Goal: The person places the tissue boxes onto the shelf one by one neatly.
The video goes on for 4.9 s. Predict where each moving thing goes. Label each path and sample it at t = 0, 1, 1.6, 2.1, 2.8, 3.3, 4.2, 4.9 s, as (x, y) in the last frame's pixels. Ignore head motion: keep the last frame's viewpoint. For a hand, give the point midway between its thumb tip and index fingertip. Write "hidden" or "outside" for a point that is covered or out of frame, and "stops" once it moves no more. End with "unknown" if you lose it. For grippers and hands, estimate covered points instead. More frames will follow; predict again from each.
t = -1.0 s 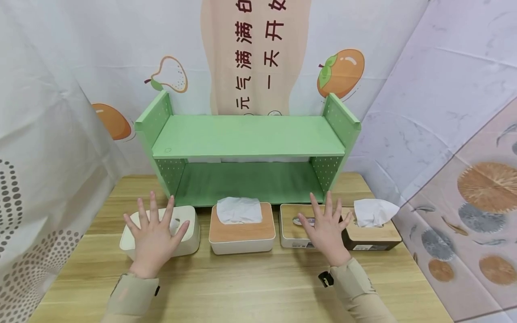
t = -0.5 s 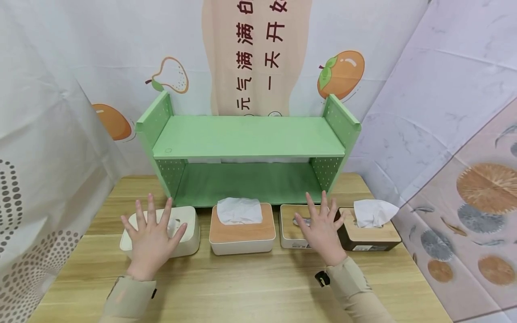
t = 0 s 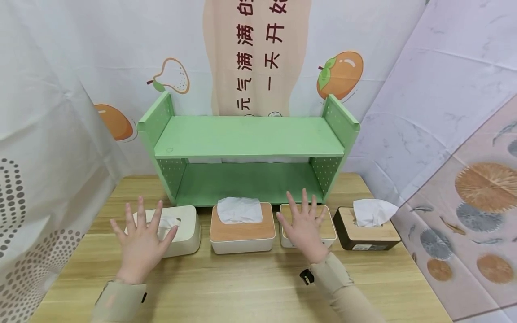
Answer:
left hand: (164, 215) (138, 231) (136, 236) (136, 238) (135, 239) (135, 239) (140, 244) (139, 244)

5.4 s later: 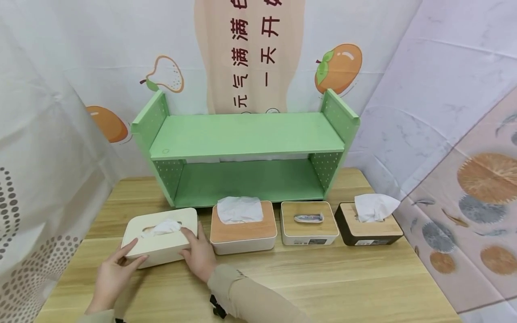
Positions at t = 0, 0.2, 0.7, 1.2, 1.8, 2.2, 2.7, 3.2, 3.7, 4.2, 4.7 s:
cream tissue box: (160, 236) (158, 235) (150, 228) (144, 216) (162, 203) (177, 190) (192, 169) (204, 152) (211, 147) (214, 145) (213, 140)
left hand: (136, 250) (134, 249) (122, 243) (114, 235) (132, 225) (149, 211) (163, 188) (175, 166) (183, 155) (188, 152) (187, 146)
right hand: (175, 242) (173, 241) (166, 234) (163, 221) (183, 210) (200, 198) (215, 177) (227, 159) (232, 151) (234, 148) (233, 143)

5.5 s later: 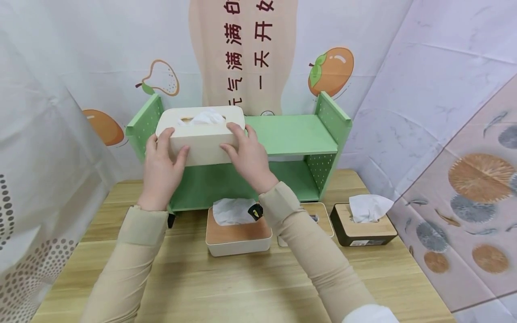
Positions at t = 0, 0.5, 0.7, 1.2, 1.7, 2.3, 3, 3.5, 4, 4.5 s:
cream tissue box: (200, 135) (196, 133) (194, 133) (193, 128) (192, 124) stops
left hand: (176, 137) (170, 133) (168, 132) (168, 127) (167, 123) (167, 119) (166, 118) (171, 126) (187, 151) (194, 178)
right hand: (221, 133) (215, 130) (213, 129) (213, 127) (212, 122) (210, 119) (212, 120) (214, 126) (223, 150) (231, 172)

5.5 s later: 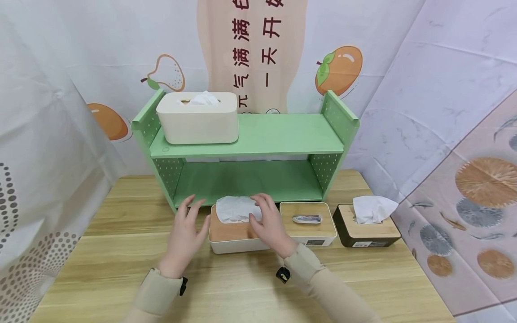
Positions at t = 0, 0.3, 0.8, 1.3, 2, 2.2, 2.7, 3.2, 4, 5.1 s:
left hand: (203, 210) (208, 215) (217, 222) (220, 226) (224, 229) (225, 230) (226, 234) stops
right hand: (248, 207) (254, 210) (253, 220) (251, 228) stops

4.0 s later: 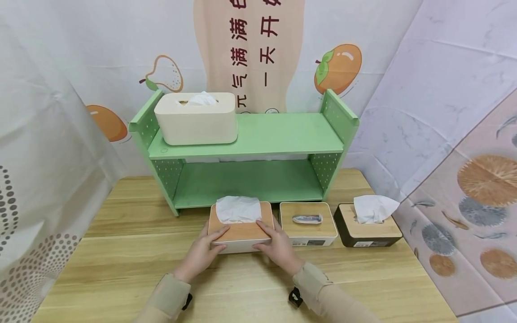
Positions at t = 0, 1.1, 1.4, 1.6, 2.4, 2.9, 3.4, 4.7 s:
white tissue box with orange wooden lid: (242, 228) (241, 223) (245, 220) (248, 218) (257, 212) (260, 205) (268, 194) (282, 158)
left hand: (225, 238) (223, 235) (227, 233) (229, 232) (237, 227) (238, 222) (242, 211) (254, 170)
right hand: (252, 235) (253, 232) (257, 230) (260, 230) (270, 224) (277, 219) (289, 209) (306, 174)

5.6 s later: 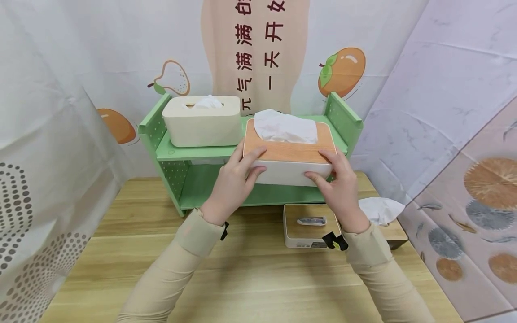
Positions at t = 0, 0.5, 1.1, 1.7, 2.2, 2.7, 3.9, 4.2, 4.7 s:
white tissue box with orange wooden lid: (289, 153) (290, 146) (292, 138) (290, 133) (288, 129) (289, 125) (289, 119) stops
left hand: (264, 158) (266, 151) (268, 143) (268, 132) (265, 129) (264, 126) (263, 119) stops
right hand: (312, 163) (312, 155) (312, 146) (311, 135) (309, 130) (308, 125) (306, 118) stops

